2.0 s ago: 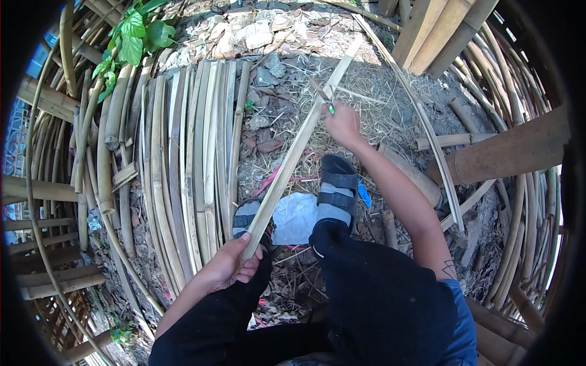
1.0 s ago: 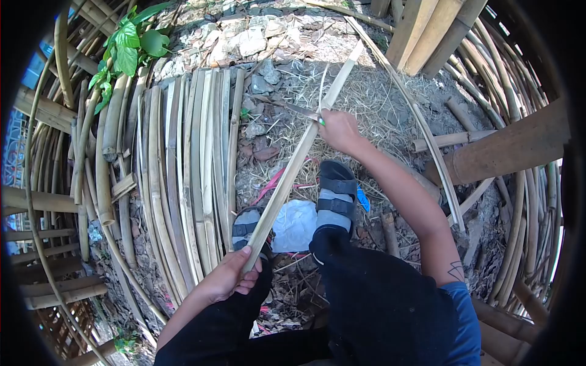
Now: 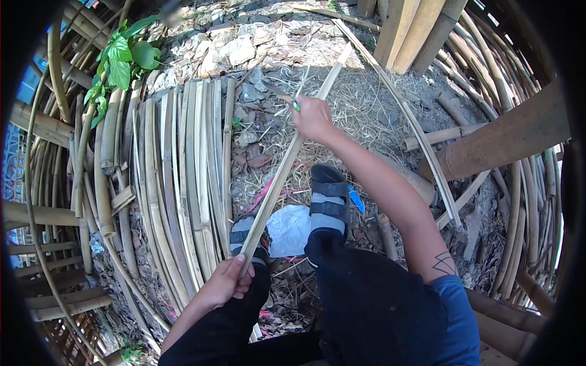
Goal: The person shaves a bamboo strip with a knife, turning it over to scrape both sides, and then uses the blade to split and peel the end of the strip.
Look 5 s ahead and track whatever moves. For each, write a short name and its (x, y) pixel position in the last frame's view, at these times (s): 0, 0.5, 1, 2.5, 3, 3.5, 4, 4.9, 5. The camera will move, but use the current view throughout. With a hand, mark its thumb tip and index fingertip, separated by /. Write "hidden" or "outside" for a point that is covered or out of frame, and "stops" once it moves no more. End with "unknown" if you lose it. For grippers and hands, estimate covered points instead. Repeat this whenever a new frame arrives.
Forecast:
long pale bamboo strip: (291, 156) (280, 161) (276, 159) stops
green-handled knife: (292, 102) (340, 136) (252, 234) (260, 219) (259, 227) (263, 219) (266, 214) (259, 218) (259, 217)
left hand: (242, 253)/(250, 274) (235, 249)/(245, 268) (241, 247)/(245, 260) (242, 248)/(238, 260) (241, 248)/(239, 259) (241, 247)/(238, 261) (240, 246)/(241, 263) (242, 244)/(247, 259) (242, 245)/(247, 259)
right hand: (295, 111)/(301, 111) (339, 133)/(334, 145) (253, 232)/(270, 249) (259, 216)/(279, 235) (258, 223)/(280, 239) (263, 216)/(283, 229) (264, 211)/(283, 222) (258, 221)/(269, 234) (259, 218)/(269, 231)

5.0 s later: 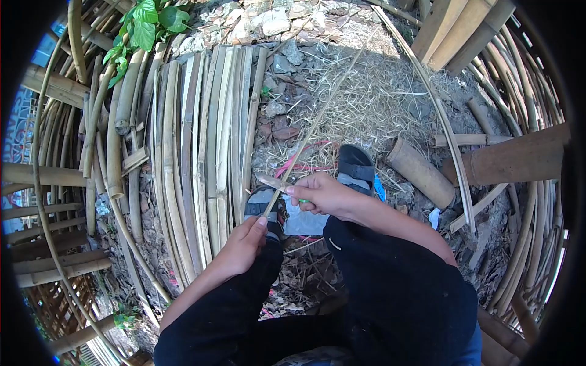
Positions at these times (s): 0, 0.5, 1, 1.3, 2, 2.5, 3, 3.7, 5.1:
green-handled knife: (287, 189) (331, 136) (346, 107) (351, 95) (354, 102) (347, 101) (372, 77) (379, 89) (338, 75)
left hand: (263, 218)/(267, 234) (258, 222)/(261, 239) (256, 221)/(259, 239) (255, 223)/(258, 241) stops
right hand: (287, 190)/(295, 206) (330, 129)/(336, 144) (347, 103)/(352, 115) (351, 94)/(357, 106) (349, 106)/(362, 106) (340, 105)/(358, 102) (366, 72)/(375, 88) (366, 91)/(367, 99) (330, 79)/(329, 87)

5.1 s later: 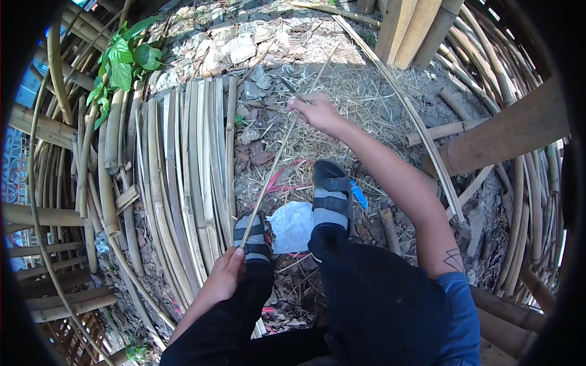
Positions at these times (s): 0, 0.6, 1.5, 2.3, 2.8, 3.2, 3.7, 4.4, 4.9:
long pale bamboo strip: (279, 152) (281, 150) (281, 152) (282, 152) (283, 151) (280, 150) (282, 150) (262, 162) (262, 167)
green-handled knife: (298, 96) (306, 91) (326, 95) (314, 100) (317, 97) (320, 110) (364, 126) (273, 238) (261, 246)
left hand: (240, 249)/(244, 265) (241, 249)/(246, 265) (240, 249)/(245, 265) (241, 249)/(246, 266) (241, 248)/(245, 265) (240, 248)/(245, 264) (233, 242)/(248, 264) (216, 229)/(260, 251) (205, 226)/(262, 253)
right hand: (290, 102)/(291, 109) (296, 97)/(304, 96) (313, 100)/(315, 106) (306, 105)/(309, 101) (310, 108)/(315, 104) (316, 121)/(322, 115) (354, 111)/(354, 125) (273, 243)/(283, 247) (257, 247)/(274, 255)

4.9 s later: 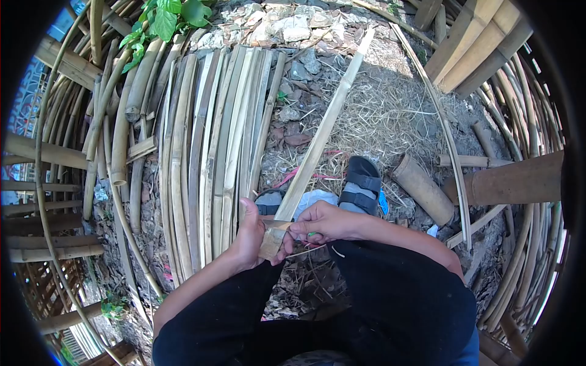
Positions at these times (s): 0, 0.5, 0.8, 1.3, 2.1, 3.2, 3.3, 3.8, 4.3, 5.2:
green-handled knife: (294, 227) (307, 195) (295, 225) (292, 234) (307, 196) (299, 214) (314, 184) (294, 212) (297, 206) (336, 147)
left hand: (240, 194)/(293, 234) (241, 197)/(288, 240) (249, 194)/(286, 235) (279, 205)/(292, 236) (278, 209)/(285, 241) (276, 205)/(281, 226) (274, 207)/(278, 229) (275, 211)/(278, 234) (274, 215)/(277, 238) (274, 221)/(276, 244)
right hand: (291, 227)/(305, 240) (310, 189)/(317, 208) (294, 225)/(307, 239) (292, 233)/(302, 245) (308, 194)/(315, 208) (300, 212)/(311, 222) (313, 188)/(321, 202) (295, 206)/(308, 221) (299, 203)/(313, 219) (334, 144)/(342, 163)

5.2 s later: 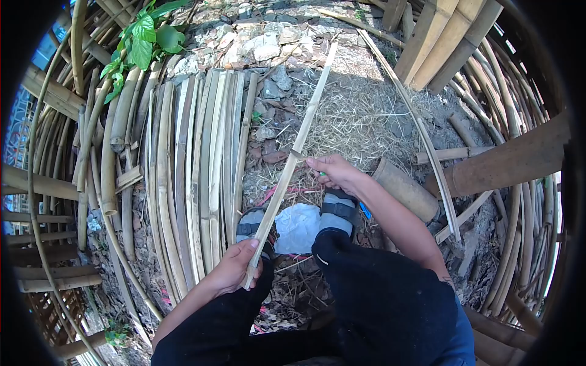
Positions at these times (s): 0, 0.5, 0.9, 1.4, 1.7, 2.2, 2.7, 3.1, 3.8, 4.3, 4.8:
green-handled knife: (308, 161) (293, 184) (278, 213) (285, 201) (284, 194) (279, 201) (313, 126) (313, 121) (321, 104) (324, 101) (344, 111)
right hand: (306, 159)/(316, 176) (291, 183)/(305, 198) (277, 209)/(295, 223) (283, 196)/(286, 203) (284, 189)/(296, 198) (279, 195)/(292, 209) (313, 126)/(320, 139) (309, 116)/(319, 130) (320, 103)/(327, 109) (330, 106)/(332, 103) (337, 112)/(340, 122)

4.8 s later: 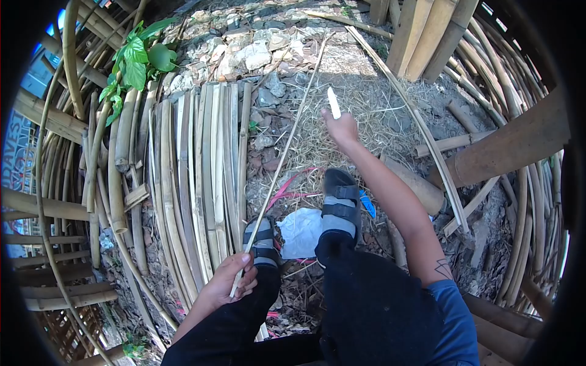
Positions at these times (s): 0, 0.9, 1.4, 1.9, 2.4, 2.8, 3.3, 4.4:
green-handled knife: (336, 112) (317, 98) (314, 101) (326, 90) (343, 126) (278, 234) (274, 232) (271, 230)
left hand: (246, 253)/(246, 270) (252, 255)/(251, 270) (255, 257)/(253, 270) (256, 259)/(254, 272) (257, 253)/(263, 259) (258, 256)/(263, 253) (257, 257)/(263, 252) (253, 255)/(260, 249)
right hand: (329, 114)/(334, 123) (318, 107)/(322, 105) (313, 110)/(321, 108) (321, 96)/(327, 95) (342, 122)/(336, 129) (278, 233)/(290, 248) (273, 231)/(291, 246) (273, 233)/(289, 233)

